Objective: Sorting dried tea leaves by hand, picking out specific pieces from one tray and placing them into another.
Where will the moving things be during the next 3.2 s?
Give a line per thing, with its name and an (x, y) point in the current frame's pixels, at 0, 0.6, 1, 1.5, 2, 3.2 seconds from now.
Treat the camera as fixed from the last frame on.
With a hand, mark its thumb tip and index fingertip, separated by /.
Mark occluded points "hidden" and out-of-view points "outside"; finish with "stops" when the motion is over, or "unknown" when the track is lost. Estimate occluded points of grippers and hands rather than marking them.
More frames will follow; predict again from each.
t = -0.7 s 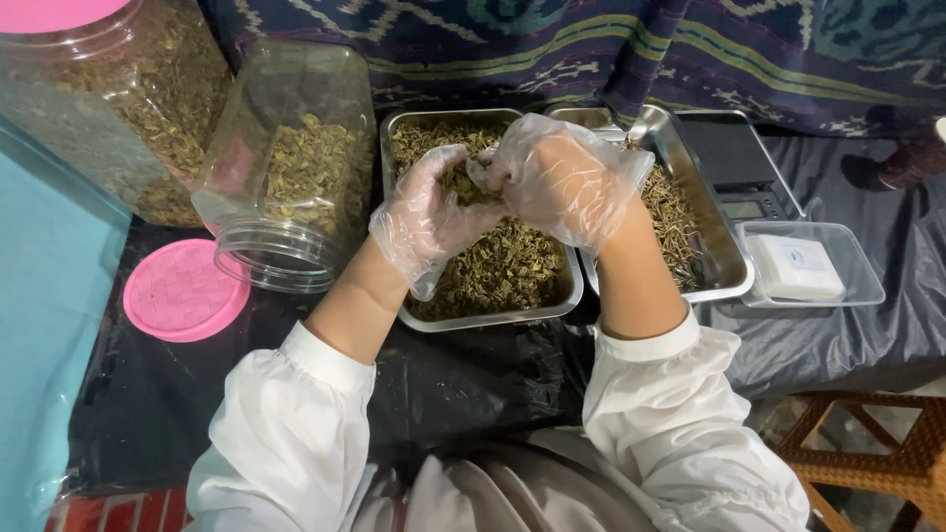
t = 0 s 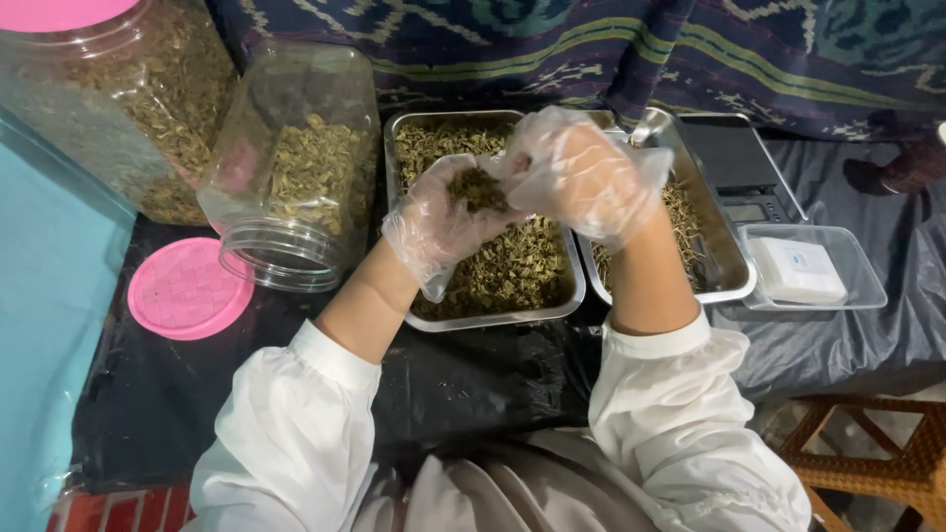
handful of dried tea leaves: (476, 189) (445, 218) (445, 237) (426, 240) (452, 236) (442, 228)
left hand: (476, 157)/(492, 168) (436, 193)/(464, 186) (420, 204)/(463, 198) (425, 203)/(433, 207) (420, 211)/(457, 201) (411, 205)/(455, 184)
right hand: (496, 194)/(500, 187) (604, 171)/(602, 153) (495, 225)/(488, 197) (432, 241)/(441, 221) (494, 202)/(481, 195) (499, 229)/(490, 214)

